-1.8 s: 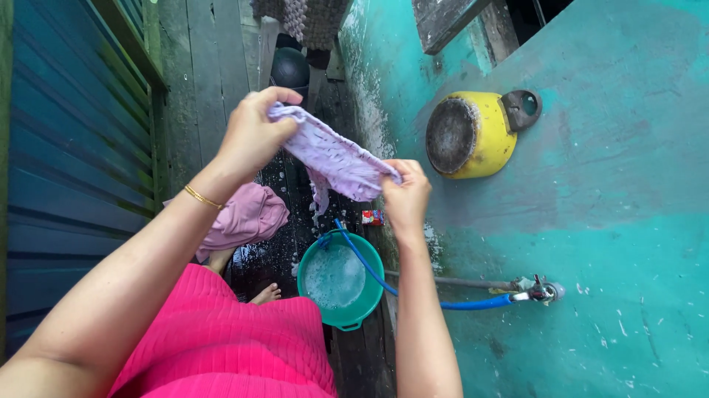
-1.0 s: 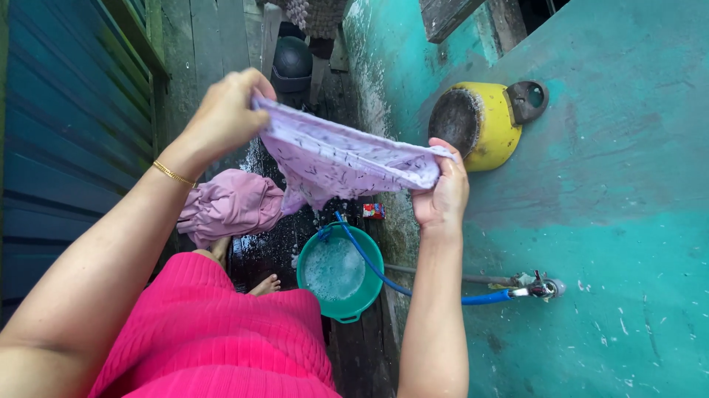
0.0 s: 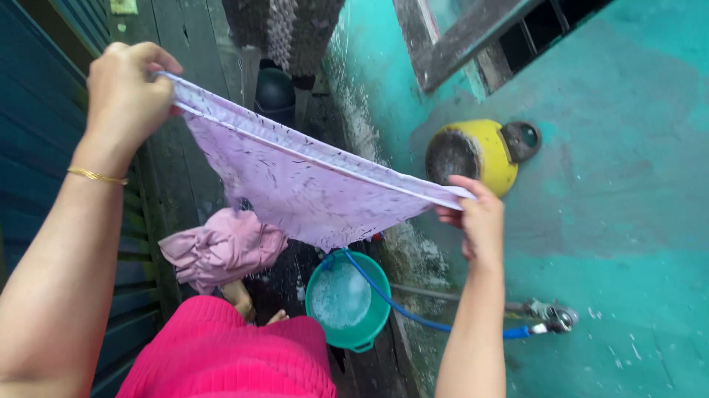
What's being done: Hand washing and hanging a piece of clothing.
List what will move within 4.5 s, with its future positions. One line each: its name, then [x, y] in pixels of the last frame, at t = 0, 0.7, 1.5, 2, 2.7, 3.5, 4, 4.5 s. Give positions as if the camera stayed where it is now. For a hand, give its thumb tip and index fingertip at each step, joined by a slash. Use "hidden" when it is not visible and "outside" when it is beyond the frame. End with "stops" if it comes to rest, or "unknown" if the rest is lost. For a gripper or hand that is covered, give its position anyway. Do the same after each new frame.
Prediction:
lilac patterned underwear: [310, 182] [280, 112] [227, 38] outside outside outside outside outside
left hand: [168, 79]/[174, 71] [161, 90]/[155, 88] outside outside outside outside outside outside
right hand: [457, 197]/[448, 181] [395, 68]/[397, 53] [371, 10]/outside outside outside outside outside outside

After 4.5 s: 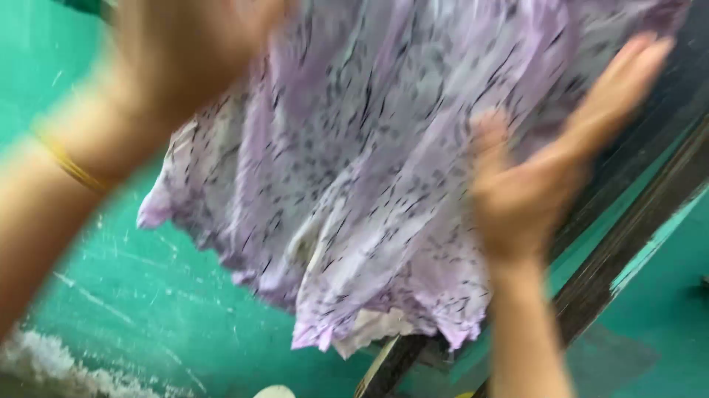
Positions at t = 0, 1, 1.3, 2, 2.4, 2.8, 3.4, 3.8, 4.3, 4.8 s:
lilac patterned underwear: [377, 166] [366, 158] [428, 83] hidden hidden hidden hidden hidden hidden hidden
left hand: [247, 73]/[241, 54] [342, 78]/[320, 32] [355, 26]/outside [307, 309]/[327, 282] outside outside outside outside outside outside
right hand: [508, 131]/[548, 120] [479, 34]/[515, 1] [482, 68]/[503, 40] [364, 334]/[396, 309] outside outside unknown

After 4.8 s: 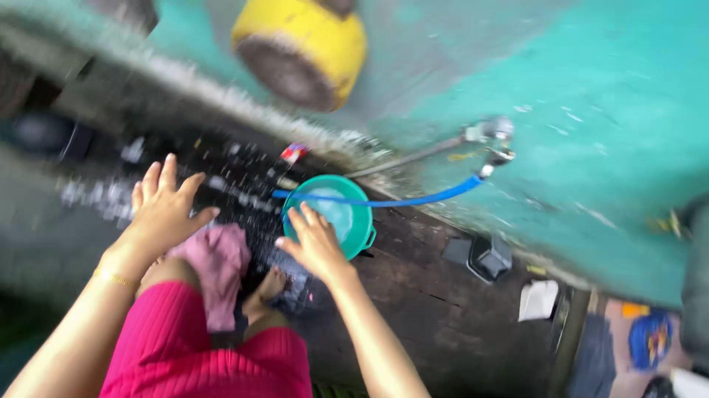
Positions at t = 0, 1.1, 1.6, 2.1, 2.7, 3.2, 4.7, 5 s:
pink sweatshirt: [218, 265] [218, 265] [242, 244] [222, 211] [229, 167] [229, 153] [217, 163] [214, 161]
left hand: [216, 212]/[202, 170] [201, 234]/[182, 229] [212, 215]/[194, 227] [190, 207]/[193, 202] [218, 189]/[201, 187] [229, 178]/[221, 174] [248, 169]/[250, 171] [257, 172]/[254, 170]
right hand: [280, 240]/[294, 206] [250, 208]/[243, 186] [241, 202]/[243, 180] [229, 168]/[225, 164] [258, 150]/[256, 143] [256, 169]/[257, 159] [339, 162]/[335, 162] [295, 144]/[287, 142]

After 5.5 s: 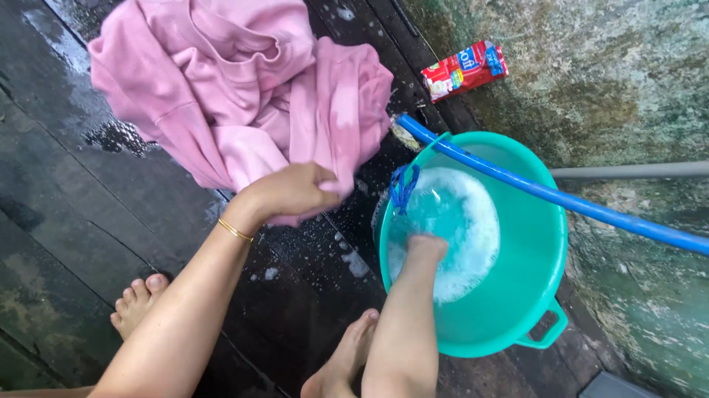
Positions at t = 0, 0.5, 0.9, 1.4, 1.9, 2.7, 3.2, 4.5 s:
pink sweatshirt: [244, 99] [241, 112] [253, 111] [253, 109] [224, 123] [225, 150] [236, 141] [234, 146]
left hand: [335, 202]/[330, 197] [328, 166]/[321, 154] [264, 129]/[230, 93] [192, 86]/[181, 86] [67, 41]/[66, 48] [343, 183]/[324, 146] [318, 171]/[312, 164] [264, 126]/[242, 109]
right hand: [439, 235]/[435, 229] [435, 138]/[414, 131] [452, 232]/[446, 229] [430, 138]/[410, 141] [479, 209]/[467, 209] [461, 153]/[428, 141] [465, 210]/[460, 212] [466, 226]/[459, 223]

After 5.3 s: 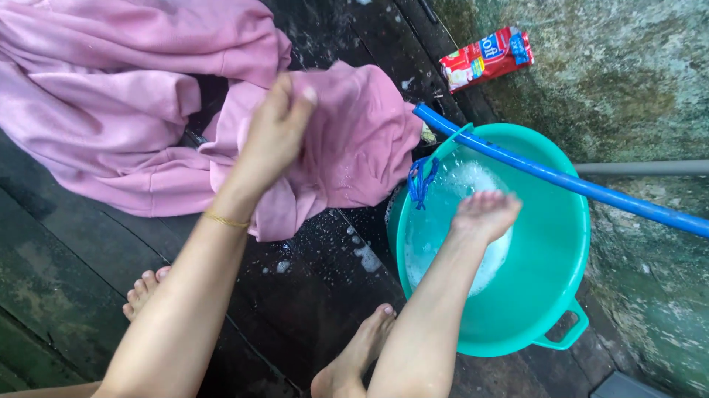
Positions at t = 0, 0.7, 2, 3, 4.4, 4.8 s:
pink sweatshirt: [227, 122] [230, 126] [193, 110] [182, 96] hidden [199, 98]
left hand: [313, 95]/[310, 97] [311, 155]/[295, 137] [315, 123]/[309, 120] [281, 111]/[292, 126] unknown
right hand: [508, 194]/[495, 198] [436, 139]/[415, 135] [432, 193]/[423, 193] [318, 143]/[356, 120] unknown

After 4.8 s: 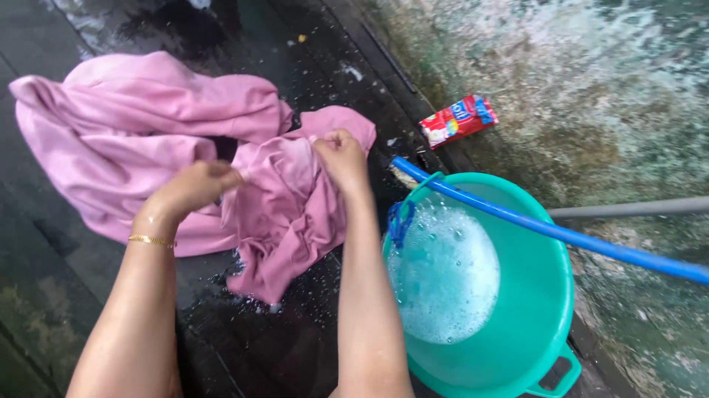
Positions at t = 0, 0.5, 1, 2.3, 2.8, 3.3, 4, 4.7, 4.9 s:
pink sweatshirt: [216, 166] [202, 178] [208, 172] [222, 133] [259, 145] [267, 158] [255, 156] stops
left hand: [245, 181]/[229, 178] [253, 198]/[232, 182] [281, 151]/[281, 144] [139, 80]/[84, 65] [311, 193]/[300, 164] [323, 189]/[303, 168] [331, 232]/[318, 228] [333, 220]/[315, 219] [347, 236]/[323, 246]
right hand: [310, 140]/[322, 140] [327, 181]/[332, 181] [337, 200]/[345, 178] [350, 145]/[355, 138] [435, 294]/[439, 291] [450, 250]/[433, 249] [463, 281]/[451, 281] [474, 294]/[468, 292] [451, 256]/[435, 257]

